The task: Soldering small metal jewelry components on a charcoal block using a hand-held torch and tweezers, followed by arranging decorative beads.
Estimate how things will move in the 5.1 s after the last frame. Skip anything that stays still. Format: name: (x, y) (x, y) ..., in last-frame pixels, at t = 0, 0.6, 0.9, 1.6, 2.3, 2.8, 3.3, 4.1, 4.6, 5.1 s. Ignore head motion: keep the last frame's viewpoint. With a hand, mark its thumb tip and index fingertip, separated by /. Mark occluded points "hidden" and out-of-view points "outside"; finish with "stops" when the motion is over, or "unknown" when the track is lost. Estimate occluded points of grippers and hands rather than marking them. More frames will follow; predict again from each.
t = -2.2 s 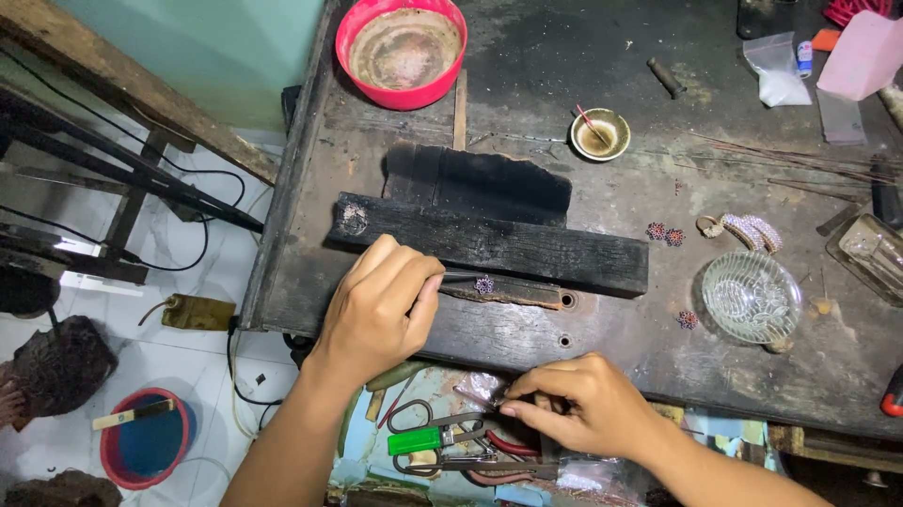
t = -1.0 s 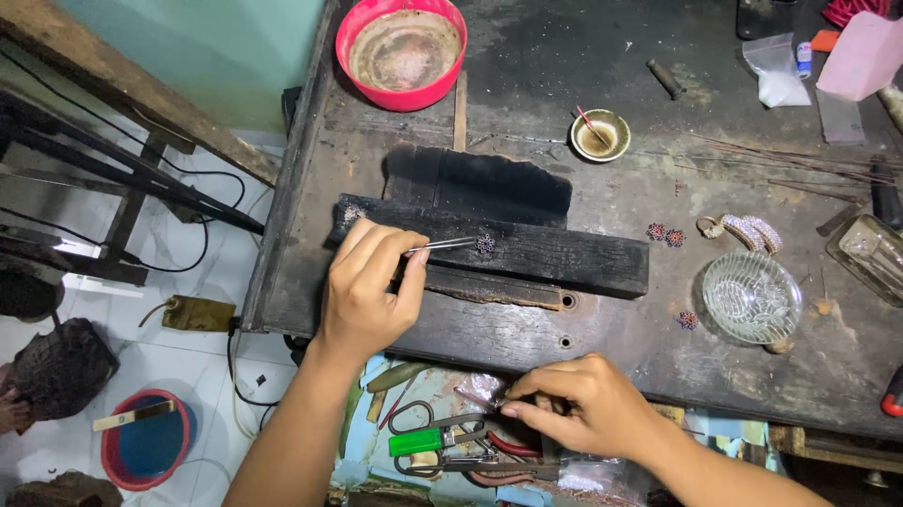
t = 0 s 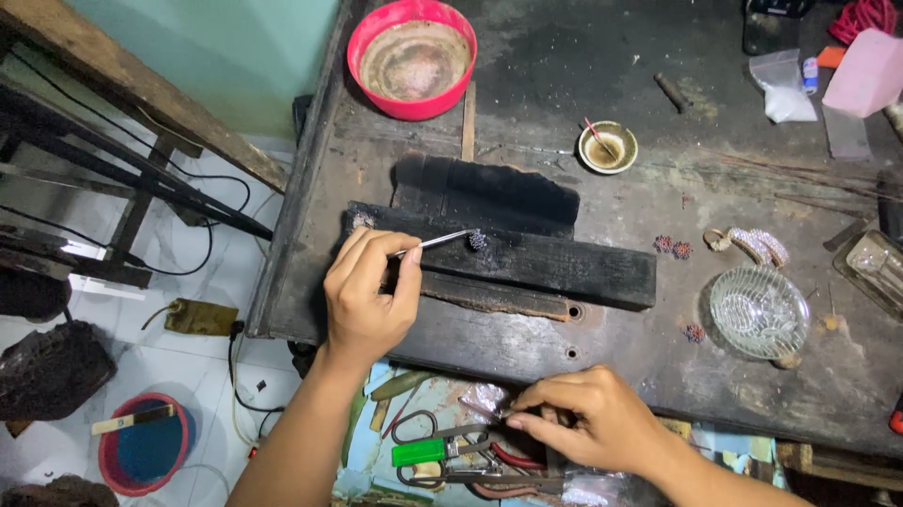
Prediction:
metal tweezers: (427, 242) (426, 245) (436, 256) (447, 262) (449, 268) (443, 265) (444, 245) (448, 247) stops
small beaded metal jewelry piece: (478, 241) (474, 240) (485, 257) (493, 256) stops
left hand: (413, 253)/(413, 247) (409, 256)/(411, 249) (423, 265)/(427, 259) (433, 269)/(440, 262) (431, 275)/(441, 270) (425, 272)/(431, 268) (430, 250)/(433, 245) (434, 248)/(440, 246) (429, 255)/(436, 250) (431, 258)/(438, 251)

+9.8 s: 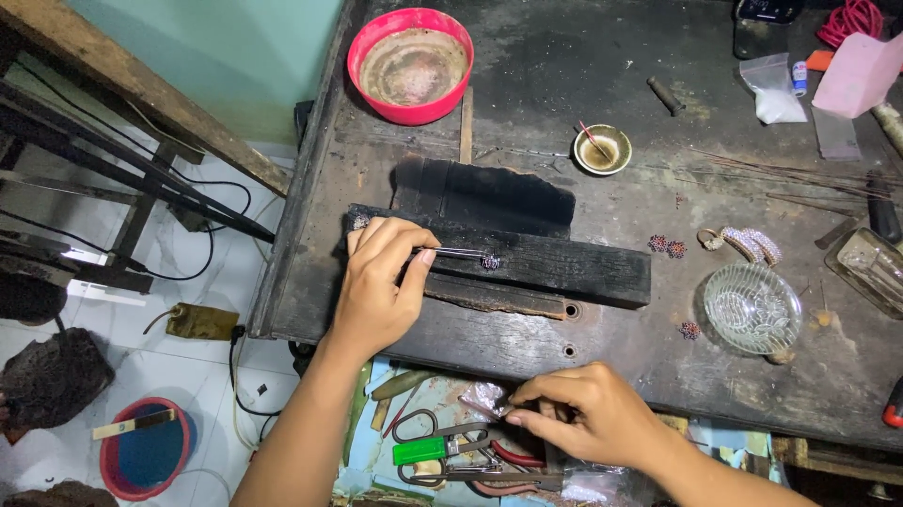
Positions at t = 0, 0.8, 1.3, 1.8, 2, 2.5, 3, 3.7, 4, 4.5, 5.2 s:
metal tweezers: (444, 252) (426, 235) (485, 276) (447, 332) (443, 321) (482, 351) (486, 361) (488, 363) (489, 361) (487, 363) (469, 353)
round ribbed glass dish: (751, 308) (751, 308) (763, 306) (638, 349) (564, 352) (546, 354) (546, 352) (546, 351) (547, 352) (548, 352) (558, 354)
left hand: (428, 257)/(436, 247) (414, 254)/(412, 240) (485, 319)/(499, 278) (445, 346)/(448, 322) (462, 338)/(471, 327) (491, 354)/(490, 344) (492, 369)/(495, 354) (492, 370)/(496, 356) (493, 371)/(497, 357) (492, 371)/(495, 358) (482, 361)/(484, 350)
right hand: (517, 422)/(517, 408) (613, 371)/(616, 336) (722, 339)/(801, 251) (606, 395)/(673, 283) (539, 403)/(587, 298) (518, 401)/(571, 307) (519, 397)/(571, 310) (519, 397)/(570, 314) (518, 398)/(569, 314) (518, 399)/(568, 314) (529, 400)/(577, 317)

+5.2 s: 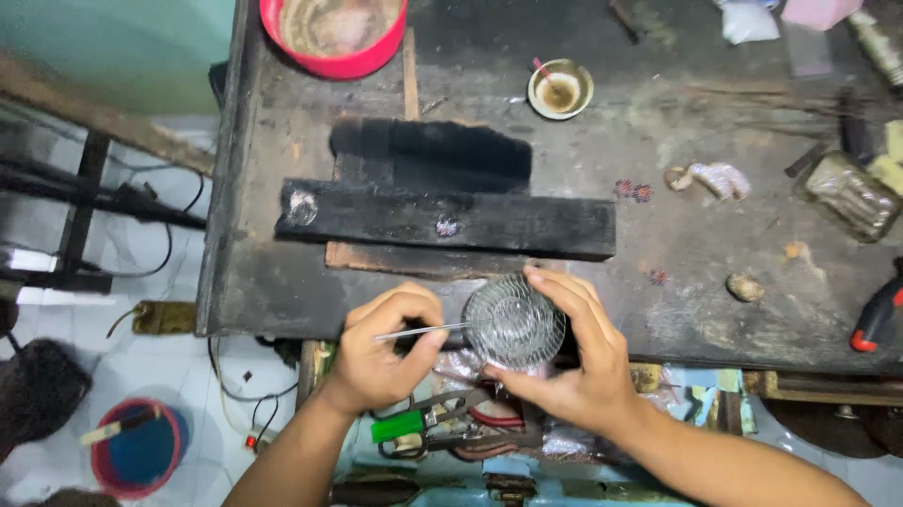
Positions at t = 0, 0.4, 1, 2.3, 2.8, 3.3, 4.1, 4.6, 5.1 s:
metal tweezers: (423, 331) (367, 300) (371, 236) (383, 250) (385, 249) (387, 250) (386, 251) (387, 295) (434, 319)
round ribbed glass dish: (512, 323) (661, 277) (738, 228) stops
left hand: (438, 337)/(438, 326) (382, 303)/(381, 296) (377, 238)/(371, 231) (390, 243)/(385, 235) (391, 244)/(386, 235) (391, 245)/(388, 235) (390, 247)/(387, 236) (405, 301)/(403, 287) (424, 336)/(418, 327)
right hand: (493, 370)/(533, 279) (614, 311)/(716, 217) (697, 253)/(812, 186) (402, 361)/(403, 264) (404, 359)/(404, 264) (404, 358)/(404, 264) (405, 357)/(405, 264) (401, 402)/(412, 391) (450, 478)/(452, 478)

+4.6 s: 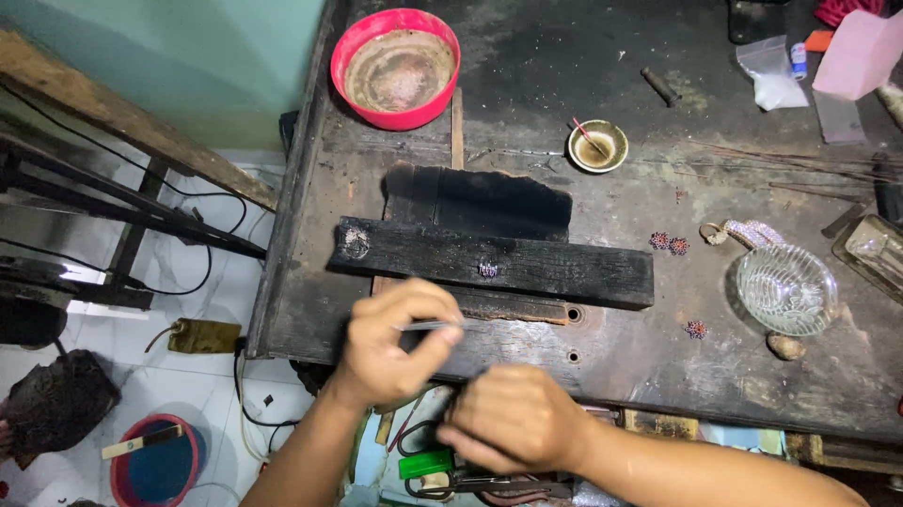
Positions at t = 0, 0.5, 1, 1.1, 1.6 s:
metal tweezers: (430, 325) (470, 351) (465, 342) stops
blue-lined wooden tool drawer: (545, 475) (545, 475) (545, 475) (545, 475) (550, 432)
left hand: (453, 333)/(453, 320) (464, 368)/(460, 358) (218, 300)/(203, 298) (182, 283)/(164, 278) (250, 243)/(255, 228)
right hand: (443, 431)/(454, 422) outside outside outside (490, 502)/(500, 479)

